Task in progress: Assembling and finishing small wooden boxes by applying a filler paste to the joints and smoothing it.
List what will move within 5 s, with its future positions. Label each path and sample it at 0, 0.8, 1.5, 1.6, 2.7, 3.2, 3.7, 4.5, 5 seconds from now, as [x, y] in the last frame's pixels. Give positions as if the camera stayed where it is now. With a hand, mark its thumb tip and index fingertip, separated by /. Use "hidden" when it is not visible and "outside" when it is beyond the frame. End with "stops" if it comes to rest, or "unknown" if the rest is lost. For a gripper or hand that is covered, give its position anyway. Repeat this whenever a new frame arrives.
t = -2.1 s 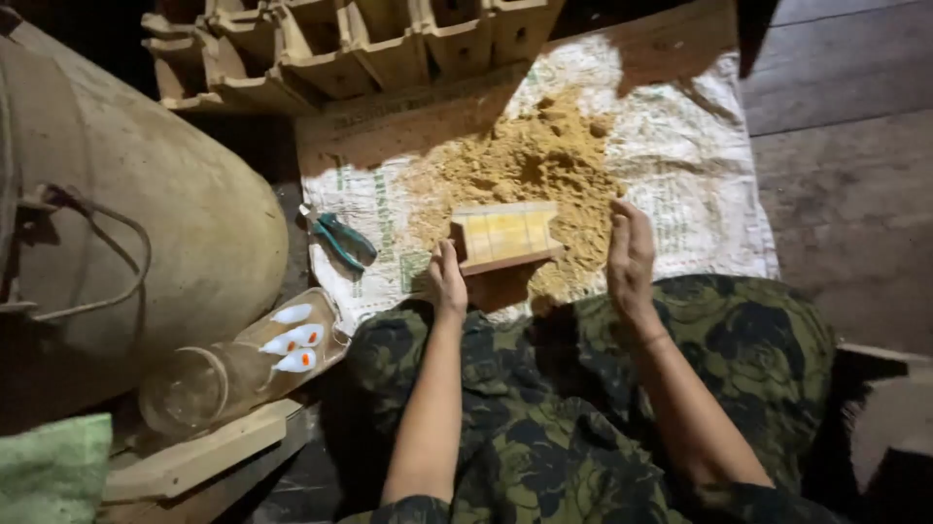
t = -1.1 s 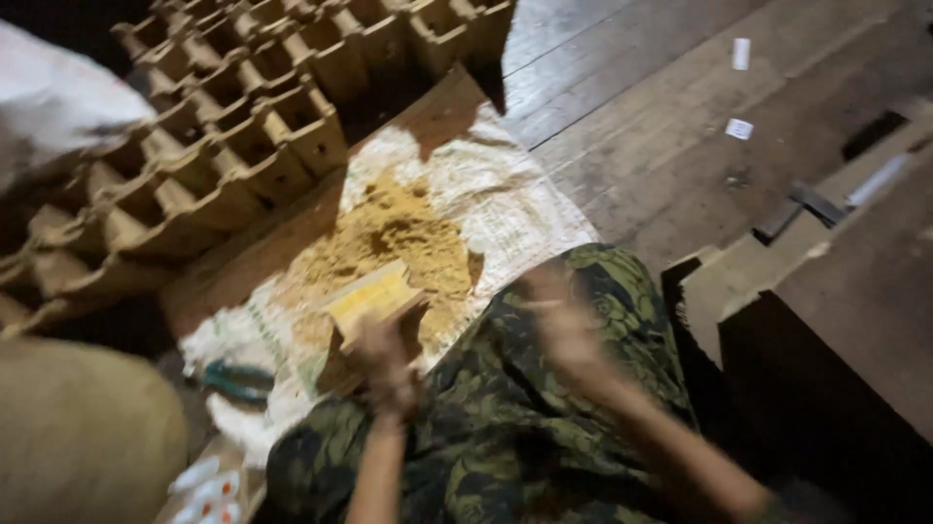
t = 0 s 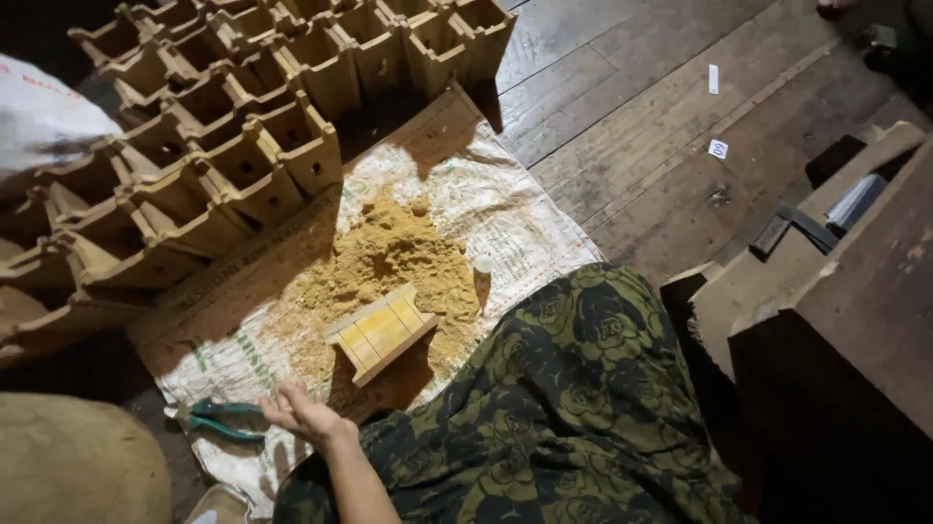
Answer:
small grooved wooden box: [382, 333] [374, 337] [381, 338] [378, 340] [377, 341] [383, 336] [370, 340] stops
left hand: [280, 390]/[261, 401] [339, 348]/[346, 366] [376, 354]/[364, 371] [374, 354]/[364, 370] [380, 351]/[365, 336] [379, 354]/[369, 346] [378, 352]/[370, 348] [378, 345]/[369, 353] [381, 348]/[370, 356]
right hand: [590, 273]/[584, 249] [416, 287]/[405, 280] [403, 286]/[401, 281] [397, 306]/[395, 303] [394, 299]/[380, 285] [416, 260]/[410, 258] [392, 301]/[391, 299] [366, 320]/[372, 304] [377, 326]/[359, 300]

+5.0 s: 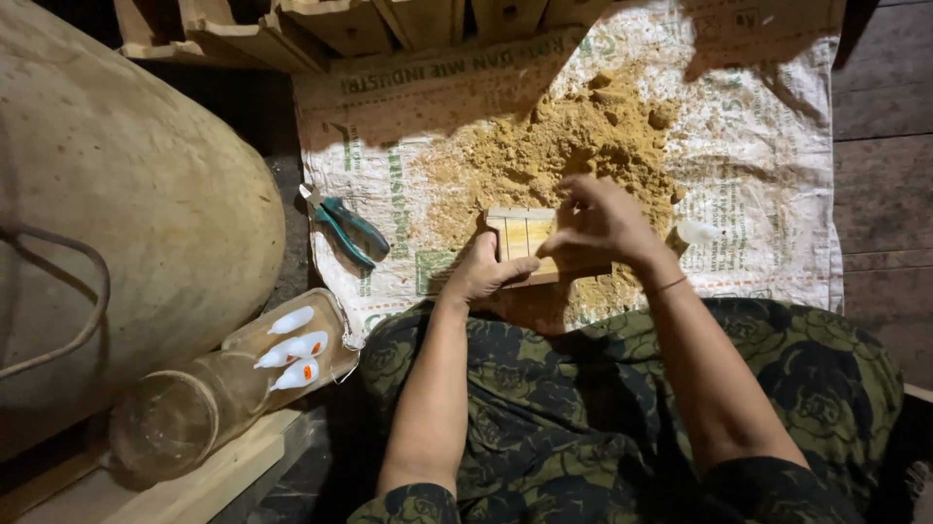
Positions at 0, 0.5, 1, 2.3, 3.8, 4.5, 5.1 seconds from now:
left hand: [557, 265]/[533, 261] [547, 266]/[526, 263] [558, 268]/[531, 260] [549, 269]/[530, 256] [549, 271]/[537, 247] [520, 277]/[523, 246] [542, 269]/[530, 248]
right hand: [556, 232]/[555, 193] [612, 183]/[614, 180] [569, 214]/[567, 225] [607, 185]/[608, 192] [641, 175]/[632, 177] [511, 214]/[514, 202] [583, 163]/[581, 160]

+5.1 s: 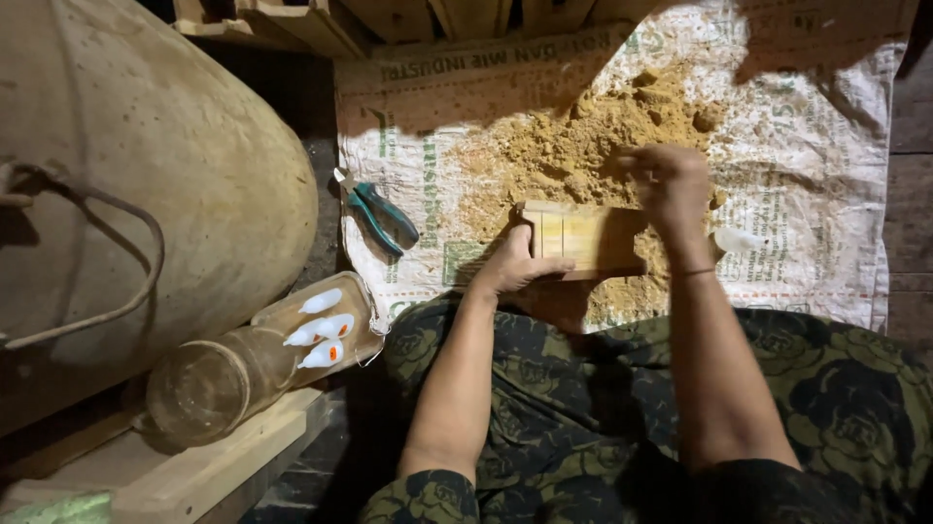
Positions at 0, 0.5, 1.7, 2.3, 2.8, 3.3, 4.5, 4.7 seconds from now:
left hand: [575, 267]/[563, 245] [577, 267]/[564, 249] [552, 267]/[548, 238] [576, 267]/[569, 240] stops
right hand: [623, 162]/[621, 158] [638, 186]/[643, 193] [558, 186]/[561, 173] [650, 205]/[647, 203] [673, 202]/[680, 201] [632, 222]/[642, 210] [644, 218]/[648, 214] [665, 205]/[662, 206]

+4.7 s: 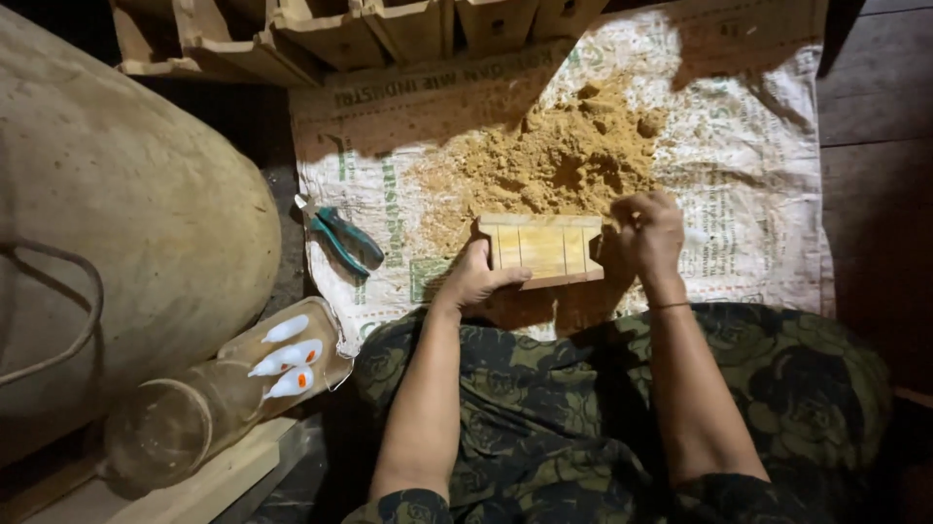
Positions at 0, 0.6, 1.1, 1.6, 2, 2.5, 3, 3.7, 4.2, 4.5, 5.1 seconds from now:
left hand: [534, 280]/[524, 258] [533, 277]/[523, 259] [535, 278]/[525, 257] [537, 275]/[526, 260] [530, 279]/[517, 267] [542, 291]/[523, 282] [536, 289]/[514, 290] [535, 284]/[509, 281] [539, 282]/[522, 277] stops
right hand: [617, 208]/[614, 209] [559, 238]/[570, 212] [592, 196]/[593, 188] [576, 200]/[578, 203] [530, 230]/[526, 206] [618, 202]/[619, 199] [528, 236]/[542, 230] [613, 208]/[617, 202] [600, 211]/[605, 213] [608, 233]/[615, 231] [605, 228]/[614, 212]

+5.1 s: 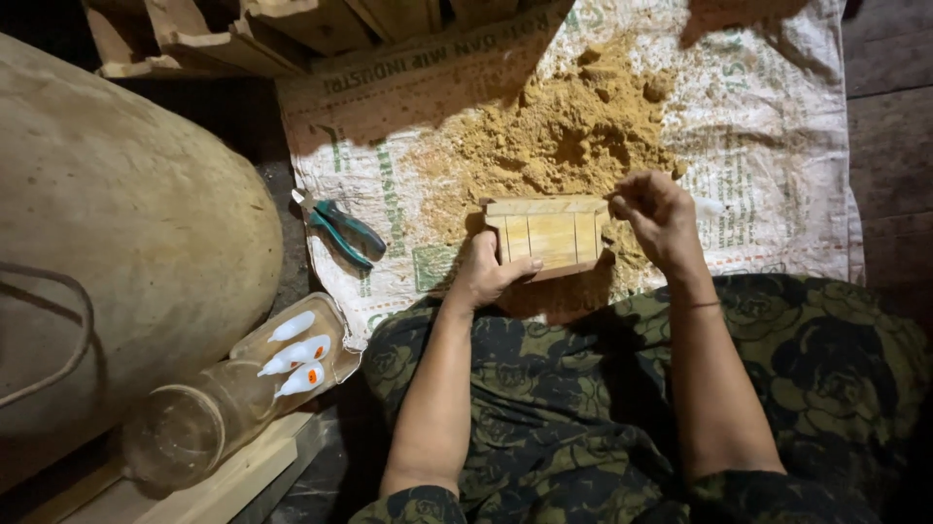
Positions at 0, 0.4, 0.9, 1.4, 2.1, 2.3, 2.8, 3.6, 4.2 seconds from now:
right hand: [613, 204]/[621, 186] [606, 195]/[605, 183] [627, 198]/[626, 198] [594, 200]/[594, 189] [618, 189]/[623, 182] [624, 195]/[627, 194] [574, 202]/[576, 197] [560, 186]/[561, 173] [610, 173]/[613, 172]

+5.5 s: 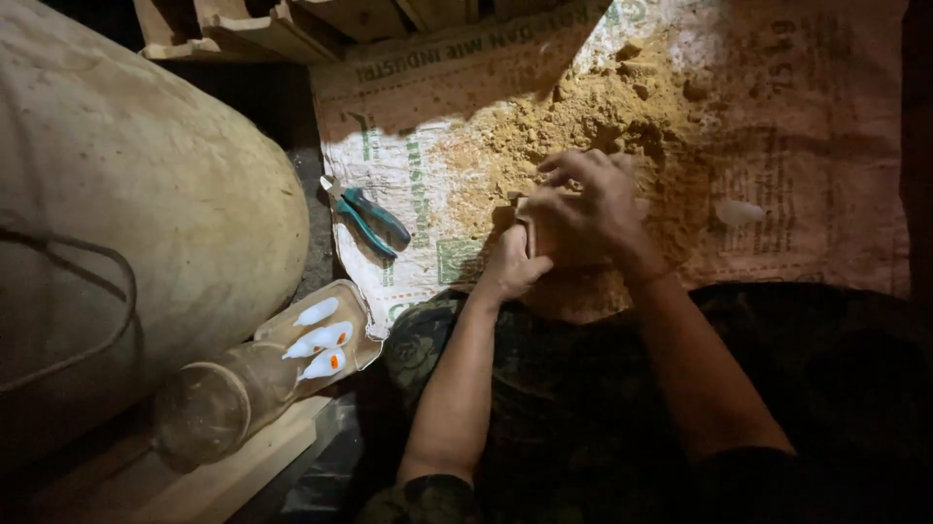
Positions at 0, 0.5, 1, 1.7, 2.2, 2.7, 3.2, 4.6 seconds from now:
small grooved wooden box: [566, 233] [572, 223] [601, 274] [583, 250] [573, 249] [587, 255] stops
small white glue bottle: [738, 213] [738, 213] [738, 208] [640, 300] [622, 292] [633, 299] [593, 275] [550, 282]
left hand: [548, 266]/[540, 256] [563, 253]/[537, 245] [595, 306]/[575, 288] [569, 279]/[552, 268] [561, 277]/[543, 266] [544, 255]/[545, 287] [501, 259]/[532, 282] [496, 257]/[559, 272]
right hand: [539, 198]/[543, 171] [722, 238]/[726, 247] [737, 219]/[781, 183] [624, 310]/[640, 291] [621, 309]/[636, 304] [627, 312]/[635, 285] [590, 283]/[599, 264] [548, 283]/[555, 275]

